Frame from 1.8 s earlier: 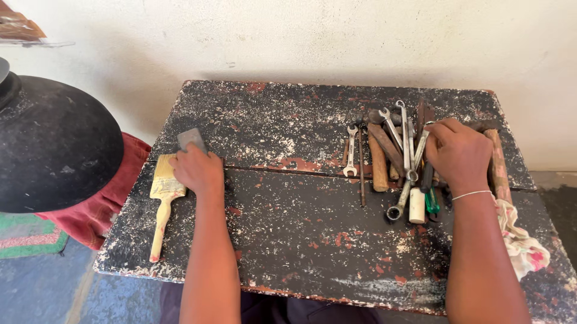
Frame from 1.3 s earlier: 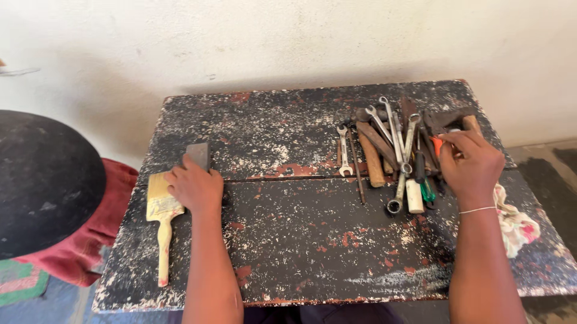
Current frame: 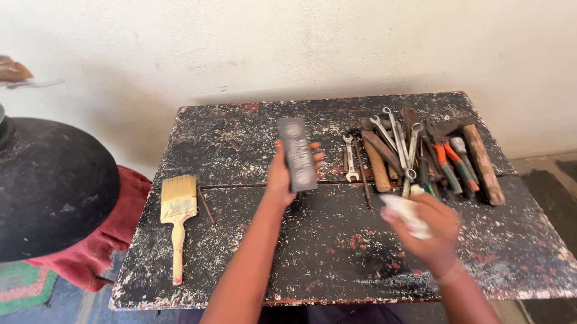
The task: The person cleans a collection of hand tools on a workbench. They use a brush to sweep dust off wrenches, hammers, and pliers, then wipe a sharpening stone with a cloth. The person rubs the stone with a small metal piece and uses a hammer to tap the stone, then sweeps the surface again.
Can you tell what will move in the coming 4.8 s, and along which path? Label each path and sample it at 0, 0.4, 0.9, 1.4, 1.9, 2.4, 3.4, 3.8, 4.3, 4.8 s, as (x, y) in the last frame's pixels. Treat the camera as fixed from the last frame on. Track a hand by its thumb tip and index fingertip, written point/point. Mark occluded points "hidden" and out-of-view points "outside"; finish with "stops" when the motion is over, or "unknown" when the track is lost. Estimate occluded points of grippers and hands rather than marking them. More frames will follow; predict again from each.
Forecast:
grey rectangular sharpening stone: (297, 154) (308, 163) (317, 165) (318, 167) (315, 172) (300, 170) (311, 172) (283, 166) (299, 168) (304, 171)
white cloth with pink stains: (405, 215) (317, 182) (308, 185) (317, 182) (327, 171) (301, 211) (339, 156) (322, 236) (320, 242) (320, 242)
left hand: (276, 143)/(304, 136) (288, 149)/(316, 144) (299, 155)/(320, 158) (312, 159)/(329, 166) (303, 155)/(322, 156) (290, 154)/(316, 145) (298, 154)/(325, 146) (271, 151)/(290, 142) (281, 145)/(307, 141) (279, 148)/(308, 145)
right hand: (390, 213)/(400, 209) (314, 185)/(319, 172) (313, 190)/(315, 177) (316, 188)/(323, 176) (327, 179)/(331, 164) (304, 226)/(307, 207) (343, 169)/(344, 151) (317, 221)/(320, 217) (381, 154)/(387, 154) (389, 161)/(387, 150)

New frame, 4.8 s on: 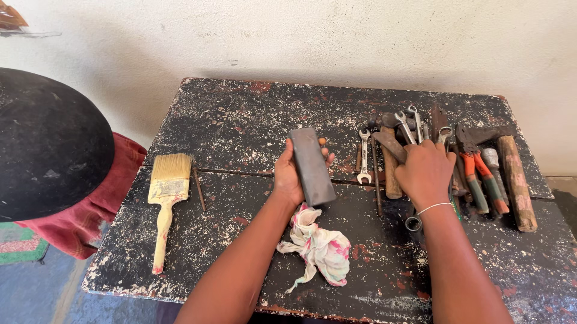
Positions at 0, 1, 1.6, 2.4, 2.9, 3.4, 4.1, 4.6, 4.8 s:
flat rusty metal blade: (393, 148) (327, 172) (323, 173) (322, 177) (325, 173) (324, 179) (323, 178) (341, 161) (329, 170)
left hand: (287, 138)/(319, 139) (288, 133)/(318, 135) (291, 131)/(320, 145) (291, 130)/(318, 144) (292, 133)/(318, 147) (290, 131)/(318, 150) stops
right hand: (408, 167)/(407, 154) (326, 182)/(321, 159) (324, 186)/(316, 168) (322, 187)/(315, 170) (323, 181)/(318, 165) (321, 185)/(316, 168) (320, 185)/(316, 169) (336, 168)/(333, 158) (332, 177)/(327, 158)

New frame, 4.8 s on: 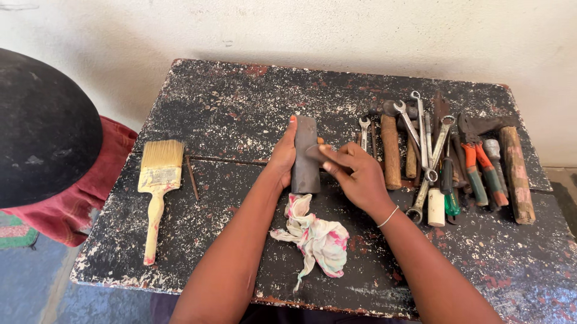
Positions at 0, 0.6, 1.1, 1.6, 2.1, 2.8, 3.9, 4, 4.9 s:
flat rusty metal blade: (325, 158) (319, 165) (318, 163) (321, 159) (320, 164) (325, 162) (324, 173) (325, 169) (325, 167)
right hand: (329, 165)/(323, 146) (316, 176)/(308, 153) (314, 168)/(304, 150) (318, 168)/(309, 150) (321, 175)/(309, 161) (331, 172)/(317, 160) (326, 182)/(310, 168) stops

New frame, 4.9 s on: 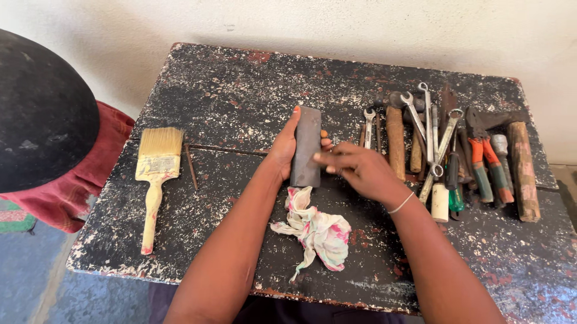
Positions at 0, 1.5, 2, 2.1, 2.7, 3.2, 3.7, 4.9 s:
flat rusty metal blade: (328, 161) (324, 158) (319, 166) (321, 159) (318, 165) (341, 152) (323, 166) (327, 161)
left hand: (295, 108)/(324, 132) (295, 109)/(323, 133) (294, 109)/(322, 129) (295, 110)/(322, 127) (291, 109)/(321, 127) (298, 112)/(322, 123) (295, 111)/(315, 119) (299, 114)/(331, 120)
right hand: (330, 172)/(314, 157) (329, 170)/(313, 154) (322, 175)/(308, 159) (324, 170)/(310, 154) (323, 176)/(310, 160) (341, 146)/(328, 150) (319, 166)/(328, 185) (316, 158)/(326, 160)

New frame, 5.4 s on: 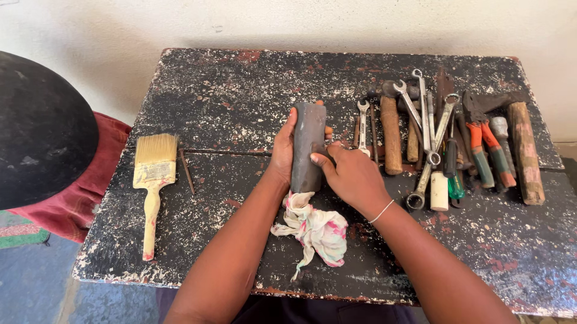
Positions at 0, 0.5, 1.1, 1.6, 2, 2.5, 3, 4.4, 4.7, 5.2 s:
grey rectangular sharpening stone: (308, 148) (314, 152) (313, 151) (305, 145) (303, 144) (302, 144) (298, 142) (315, 140) stops
flat rusty metal blade: (324, 154) (336, 144) (335, 146) (334, 151) (352, 158) (358, 152) (346, 150) (343, 150) (340, 142) (347, 135)
left hand: (289, 109)/(320, 104) (297, 111)/(329, 107) (293, 110)/(326, 107) (282, 108)/(313, 101) (284, 107)/(312, 104) (284, 107)/(311, 107) (285, 112)/(303, 116) (309, 128)/(295, 103) (303, 122)/(296, 101) (304, 124)/(292, 107)
right hand: (314, 157)/(328, 159) (325, 147)/(338, 153) (325, 149)/(337, 153) (330, 145)/(332, 164) (362, 132)/(355, 168) (365, 129)/(359, 166) (342, 145)/(332, 142) (336, 152)/(328, 138) (336, 152)/(334, 135) (341, 143)/(346, 138)

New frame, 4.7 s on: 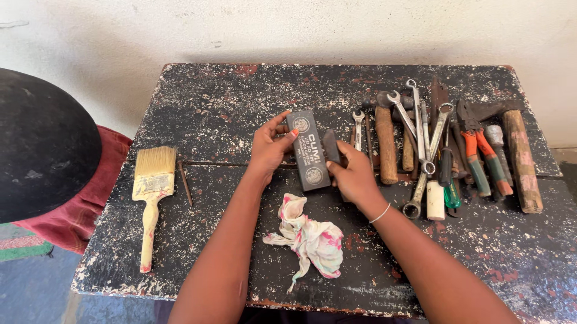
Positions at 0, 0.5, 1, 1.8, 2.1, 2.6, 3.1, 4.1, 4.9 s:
left hand: (296, 133)/(289, 112) (297, 135)/(285, 118) (289, 132)/(286, 120) (324, 151)/(335, 151) (329, 157)/(334, 154) (324, 153)/(339, 154) (314, 140)/(331, 141) (292, 136)/(294, 128) (291, 138)/(294, 130)
right hand: (329, 163)/(327, 146) (333, 154)/(338, 149) (330, 152)/(337, 138) (326, 164)/(328, 150) (327, 165)/(335, 160) (329, 164)/(337, 157) (333, 170)/(342, 161) (339, 165)/(346, 145) (335, 173)/(343, 171)

